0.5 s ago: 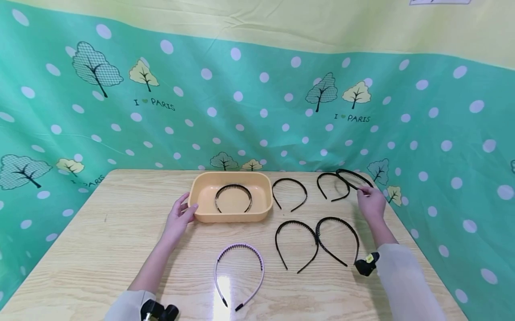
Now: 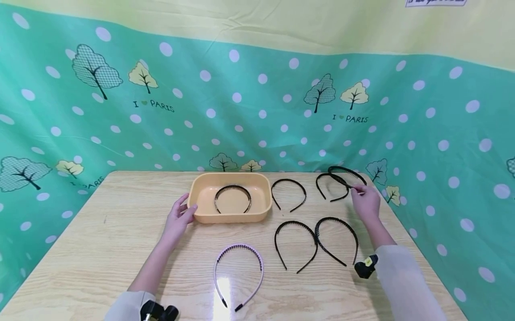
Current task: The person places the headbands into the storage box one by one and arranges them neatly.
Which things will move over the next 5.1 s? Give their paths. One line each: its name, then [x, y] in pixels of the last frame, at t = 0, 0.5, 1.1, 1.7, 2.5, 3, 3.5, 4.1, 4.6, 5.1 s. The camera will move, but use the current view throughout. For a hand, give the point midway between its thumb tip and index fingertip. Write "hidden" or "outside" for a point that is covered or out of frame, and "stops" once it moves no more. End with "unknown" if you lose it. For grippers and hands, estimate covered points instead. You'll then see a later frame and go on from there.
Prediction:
black toothed headband: [347, 177] [340, 176] [331, 174] [321, 174] [303, 178] [293, 176] [280, 178] [270, 178] [260, 179] [252, 181]
right hand: [353, 188] [345, 187] [333, 186] [323, 185] [306, 186] [297, 185] [286, 184] [275, 183] [263, 186] [253, 188]

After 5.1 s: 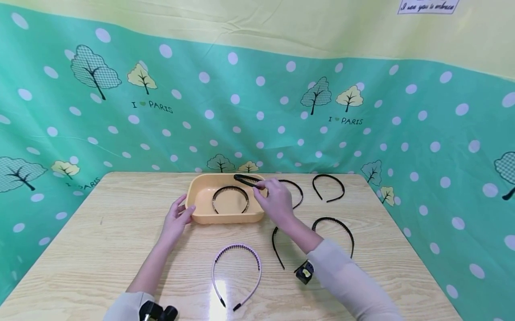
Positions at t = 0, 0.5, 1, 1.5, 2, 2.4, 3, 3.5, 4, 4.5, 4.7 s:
black toothed headband: [250, 181] [245, 182] [240, 183] [236, 185] [233, 185] [230, 187] [228, 191] [230, 192] [229, 195] stops
right hand: [251, 188] [244, 190] [239, 190] [234, 191] [230, 193] [226, 194] [219, 199] [218, 202] [216, 206] stops

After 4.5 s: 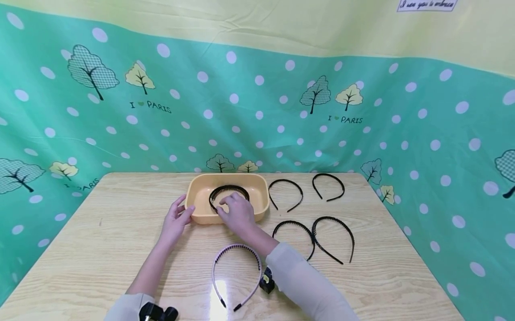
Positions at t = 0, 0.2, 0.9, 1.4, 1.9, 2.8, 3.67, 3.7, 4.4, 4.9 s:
right hand: [215, 208] [215, 210] [232, 195] [266, 186] [300, 184] [330, 197] [332, 198] [332, 198] [330, 202] [329, 204]

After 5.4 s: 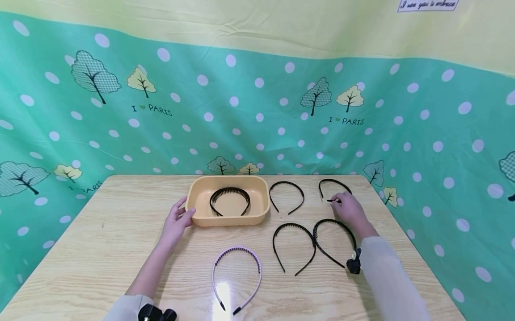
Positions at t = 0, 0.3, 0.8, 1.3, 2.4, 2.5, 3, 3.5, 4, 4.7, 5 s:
thin black headband: [335, 190] [334, 189] [332, 186] [328, 184] [324, 183] [323, 183] [318, 181] [313, 180] [306, 180] [298, 182] [295, 184]
right hand: [331, 202] [332, 200] [329, 196] [327, 195] [322, 195] [321, 195] [317, 194] [311, 194] [305, 195] [299, 198] [296, 199]

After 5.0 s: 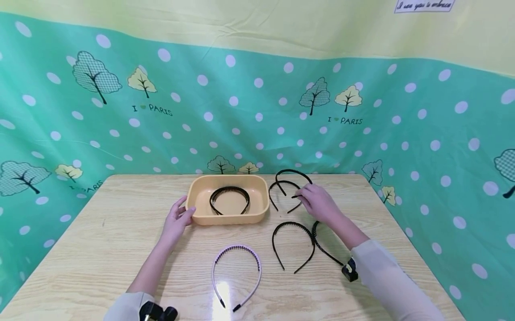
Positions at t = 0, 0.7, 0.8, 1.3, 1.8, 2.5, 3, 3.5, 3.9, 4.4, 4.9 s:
thin black headband: [294, 183] [289, 183] [289, 183] [282, 187] [278, 188] [273, 189] [266, 189] [258, 191] [253, 191] [245, 193] [239, 194]
right hand: [295, 198] [291, 199] [290, 200] [284, 202] [279, 204] [274, 204] [267, 205] [260, 207] [254, 207] [247, 209] [240, 209]

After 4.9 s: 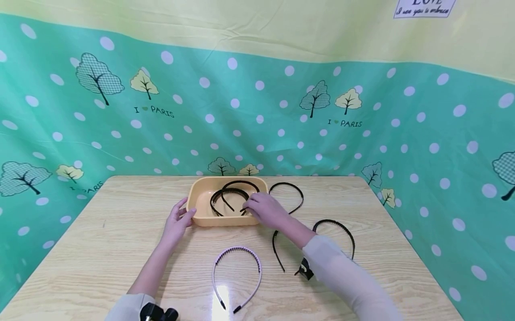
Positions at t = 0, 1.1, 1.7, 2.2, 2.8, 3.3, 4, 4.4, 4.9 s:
thin black headband: [240, 195] [231, 201] stops
right hand: [241, 210] [232, 214] [234, 214] [233, 214] [237, 210] [244, 202] [263, 197] [275, 199] [289, 205]

